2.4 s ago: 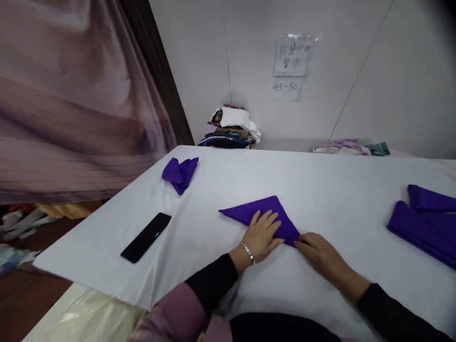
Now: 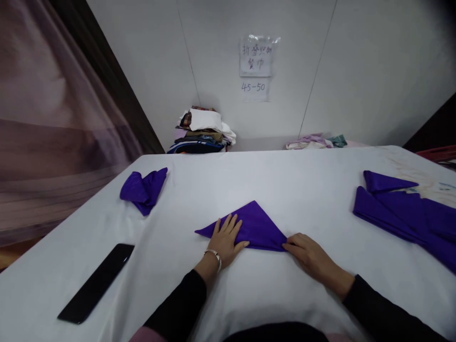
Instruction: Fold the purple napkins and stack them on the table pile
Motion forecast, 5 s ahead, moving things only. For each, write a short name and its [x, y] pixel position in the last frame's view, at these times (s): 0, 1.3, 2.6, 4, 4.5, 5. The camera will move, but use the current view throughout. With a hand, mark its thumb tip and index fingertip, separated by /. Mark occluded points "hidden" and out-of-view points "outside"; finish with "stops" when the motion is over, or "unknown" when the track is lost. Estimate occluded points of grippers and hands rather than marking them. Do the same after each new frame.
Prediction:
purple napkin folded into a triangle: [249, 228] [260, 236] [254, 231] stops
left hand: [248, 242]/[244, 220] [270, 261]/[267, 233] [265, 264]/[260, 231] [201, 231]/[205, 231] stops
right hand: [292, 248]/[281, 247] [293, 254]/[281, 249] [263, 281]/[256, 247] unknown

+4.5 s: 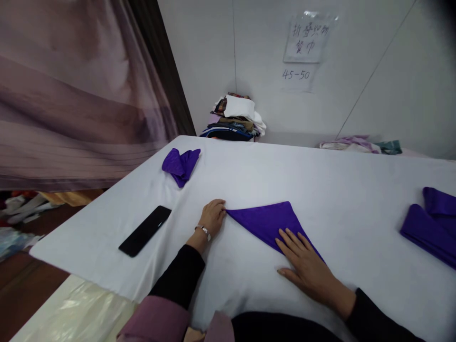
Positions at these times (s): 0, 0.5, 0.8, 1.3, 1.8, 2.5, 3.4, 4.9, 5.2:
purple napkin folded into a triangle: [274, 225] [274, 225] [273, 225] [275, 225] [274, 223] [278, 220] [280, 225] [267, 238] [265, 237]
left hand: [223, 211]/[227, 212] [222, 210]/[227, 210] [223, 211]/[225, 213] [230, 217]/[232, 209] [248, 229]/[241, 208] [265, 243]/[276, 232] [265, 239]/[275, 234] [271, 263]/[274, 260] [266, 259]/[269, 258]

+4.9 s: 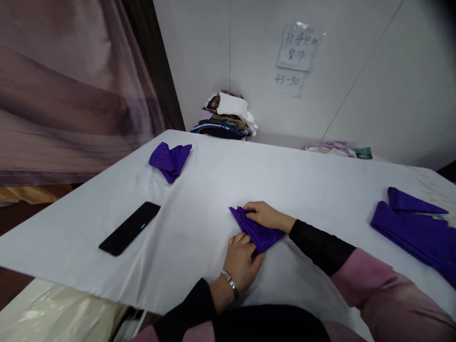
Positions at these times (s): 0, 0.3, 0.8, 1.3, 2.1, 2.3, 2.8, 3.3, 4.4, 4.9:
purple napkin folded into a triangle: [259, 232] [257, 231] [257, 229] [257, 228] [255, 227] [256, 227] [255, 231] [261, 196] [258, 212] [256, 214]
left hand: [263, 256]/[265, 253] [259, 252]/[261, 251] [256, 252]/[258, 251] [237, 228]/[240, 217] [237, 219]/[236, 215] [236, 214]/[236, 215] [232, 218]/[235, 216] [234, 206]/[238, 207] [233, 225]/[237, 223] [237, 229]/[239, 225]
right hand: [248, 215]/[241, 215] [243, 214]/[234, 208] [237, 215]/[229, 209] [238, 215]/[229, 208] [284, 216]/[279, 208] [285, 217]/[280, 209] [281, 226]/[277, 221] [297, 208]/[287, 207] [289, 219]/[287, 220] [280, 218]/[274, 211]

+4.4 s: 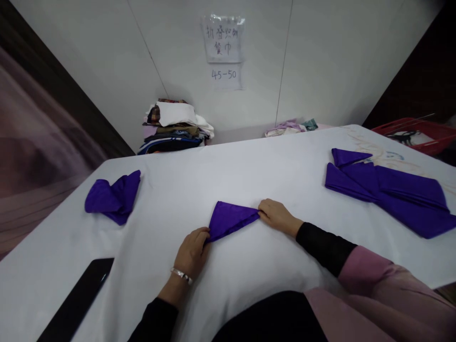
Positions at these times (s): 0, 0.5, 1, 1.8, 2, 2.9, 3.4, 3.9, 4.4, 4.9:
purple napkin folded into a triangle: [229, 219] [227, 221] [229, 225] [239, 227] [243, 228] [251, 230] [254, 237] [255, 237] stops
left hand: [207, 242]/[211, 239] [212, 245]/[213, 240] [217, 244]/[215, 236] [245, 265]/[244, 250] [252, 271]/[254, 252] [255, 259]/[255, 248] [232, 230]/[232, 218] [232, 226]/[230, 228] [233, 220]/[234, 220] [227, 218]/[229, 217]
right hand: [259, 213]/[258, 214] [252, 215]/[245, 210] [257, 222]/[251, 223] [257, 204]/[249, 200] [260, 211]/[254, 202] [262, 226]/[249, 219] [259, 237]/[250, 225] [263, 229]/[258, 222] [266, 225]/[261, 219] [267, 224]/[262, 217]

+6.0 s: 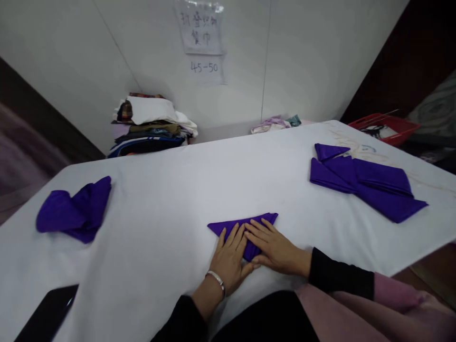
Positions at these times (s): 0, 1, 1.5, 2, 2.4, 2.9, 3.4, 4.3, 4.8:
purple napkin folded into a triangle: [246, 232] [249, 232] [248, 231] [247, 231] [247, 231] [245, 233] [247, 234] [237, 220] [238, 221]
right hand: [254, 264]/[244, 235] [276, 214]/[270, 214] [276, 208]/[276, 213] [262, 252]/[251, 229] [274, 237]/[265, 215] [252, 266]/[243, 233] [270, 237]/[263, 216] [260, 225]/[255, 226] [262, 226]/[259, 229]

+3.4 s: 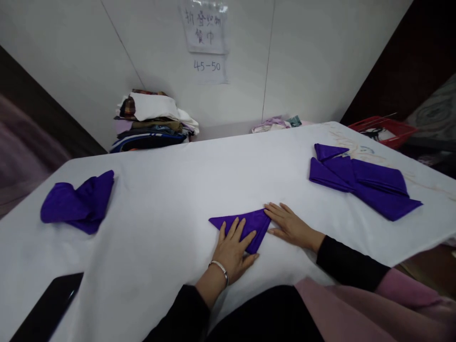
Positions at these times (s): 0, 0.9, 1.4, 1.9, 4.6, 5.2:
purple napkin folded into a triangle: [247, 228] [238, 215] [238, 216] [239, 214] [239, 214] [244, 216]
left hand: [255, 255]/[256, 231] [240, 233]/[241, 226] [239, 231]/[239, 233] [237, 234]/[239, 234] [249, 227]/[243, 208] [253, 230]/[247, 209]
right hand: [269, 232]/[262, 211] [259, 220]/[255, 221] [261, 220]/[259, 223] [248, 240]/[237, 224] [263, 227]/[259, 203] [270, 207]/[263, 201]

